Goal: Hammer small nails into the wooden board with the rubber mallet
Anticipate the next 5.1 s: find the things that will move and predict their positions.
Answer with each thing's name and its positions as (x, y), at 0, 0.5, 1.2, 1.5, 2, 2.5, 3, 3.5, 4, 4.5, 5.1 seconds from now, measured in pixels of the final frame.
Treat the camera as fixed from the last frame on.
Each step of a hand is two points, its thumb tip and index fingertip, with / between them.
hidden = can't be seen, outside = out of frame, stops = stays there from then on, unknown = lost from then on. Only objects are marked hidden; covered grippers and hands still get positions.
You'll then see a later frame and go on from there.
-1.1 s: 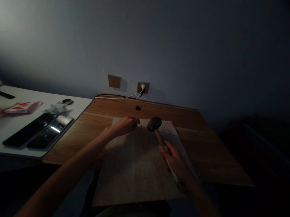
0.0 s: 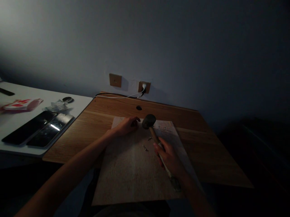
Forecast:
rubber mallet with wooden handle: (159, 148) (153, 145) (158, 144) (170, 144) (169, 147) (154, 143) (146, 143) (160, 142) (158, 144) (150, 144) (139, 143)
small metal nail: (150, 139) (150, 139) (150, 139) (152, 138) (135, 125) (133, 125) (155, 126) (179, 126) stops
small metal nail: (146, 149) (146, 149) (146, 149) (146, 149) (146, 149) (146, 149) (145, 145) (145, 141) (134, 129) (127, 125) hidden
left hand: (135, 127)/(139, 122) (134, 127)/(139, 121) (135, 127)/(139, 121) (149, 140)/(151, 140) (134, 127)/(138, 127) (130, 126)/(134, 125) (130, 126)/(134, 117) (141, 145)/(144, 143) (132, 132)/(135, 132) (124, 126)/(128, 125) (125, 127)/(128, 119)
right hand: (153, 143)/(153, 146) (147, 141)/(146, 141) (151, 140)/(151, 142) (163, 139)/(164, 144) (161, 142)/(162, 147) (148, 139)/(149, 142) (140, 140)/(140, 142) (154, 138)/(155, 142) (152, 139)/(153, 144) (144, 140)/(145, 144) (133, 140)/(134, 136)

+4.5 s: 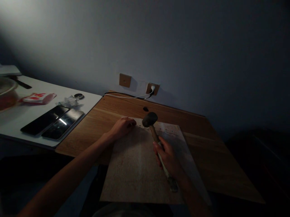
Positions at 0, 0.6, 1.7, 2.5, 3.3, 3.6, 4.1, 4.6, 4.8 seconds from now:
rubber mallet with wooden handle: (159, 146) (148, 144) (160, 162) (219, 166) stops
pale square wooden board: (151, 155) (151, 155) (151, 155) (164, 154) (205, 158) (208, 160) stops
small metal nail: (134, 125) hidden (182, 130) stops
left hand: (132, 126)/(135, 126) (132, 126)/(135, 119) (122, 145)/(125, 139) (130, 169)/(136, 160) (156, 166)/(156, 168) (145, 150)/(150, 147) (145, 150)/(150, 146) stops
right hand: (152, 142)/(153, 146) (141, 141)/(141, 137) (160, 170)/(157, 158) (199, 179)/(193, 168) (234, 203)/(227, 195) (164, 171)/(156, 161) (153, 157)/(148, 147) stops

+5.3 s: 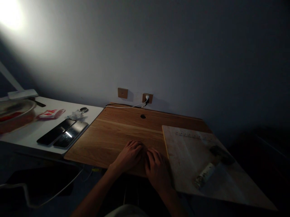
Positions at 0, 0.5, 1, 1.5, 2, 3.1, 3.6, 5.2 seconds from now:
left hand: (141, 152)/(144, 150) (141, 152)/(143, 150) (141, 152)/(142, 150) (141, 151)/(143, 150) (141, 151)/(143, 150) (140, 151)/(143, 149) (140, 151)/(143, 149) (180, 178)/(184, 166)
right hand: (148, 159)/(144, 151) (148, 160)/(145, 152) (148, 160)/(145, 152) (148, 160)/(144, 152) (148, 160)/(145, 151) (148, 160)/(145, 152) (148, 160)/(145, 152) (237, 174)/(249, 175)

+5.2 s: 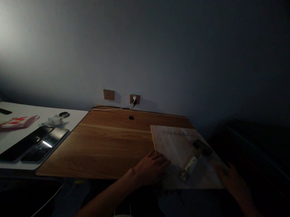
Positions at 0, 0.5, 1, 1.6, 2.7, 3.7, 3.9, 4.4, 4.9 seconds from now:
pale square wooden board: (185, 154) (170, 156) (139, 154) (137, 156) stops
small metal nail: (171, 132) (171, 132) (171, 132) (171, 132) (171, 132) hidden hidden hidden (128, 130)
small metal nail: (167, 132) (167, 132) (167, 132) (167, 132) (167, 132) (126, 129) (126, 129) hidden hidden
small metal nail: (163, 131) (163, 131) (163, 131) (120, 130) hidden hidden hidden hidden hidden
left hand: (168, 177)/(171, 164) (150, 174)/(154, 166) (108, 164)/(113, 159) (119, 133)/(121, 129) (121, 129)/(126, 127) (122, 131)/(126, 131) (122, 132)/(127, 131) (124, 123)/(124, 123) (128, 133)/(130, 131)
right hand: (217, 164)/(226, 163) (208, 172)/(207, 163) (181, 172)/(178, 162) (160, 132)/(158, 132) (151, 129)/(148, 128) (148, 131)/(146, 131) (148, 131)/(145, 132) (149, 122)/(147, 125) (142, 131)/(144, 132)

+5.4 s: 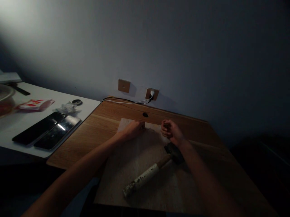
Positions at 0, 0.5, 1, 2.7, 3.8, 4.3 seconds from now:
left hand: (143, 130)/(143, 130) (144, 118)/(140, 122) (147, 131)/(148, 129) (152, 124)/(149, 131) (152, 148)/(158, 135) (154, 146)/(159, 143)
right hand: (162, 122)/(161, 127) (153, 130)/(153, 132) (154, 130)/(154, 131) (152, 122)/(148, 121) (189, 147)/(188, 145) (187, 148)/(187, 146)

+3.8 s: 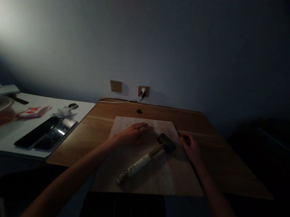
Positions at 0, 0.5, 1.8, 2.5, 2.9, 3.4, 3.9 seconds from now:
left hand: (145, 141)/(151, 128) (147, 139)/(152, 136) (139, 127)/(142, 127) (140, 132)/(143, 130) (141, 140)/(144, 138) (142, 142)/(143, 140) (156, 123)/(159, 122)
right hand: (180, 137)/(181, 136) (179, 138)/(179, 136) (180, 138)/(180, 136) (180, 137)/(180, 136) (180, 137)/(180, 136) (179, 137)/(180, 136) (175, 146)/(172, 141)

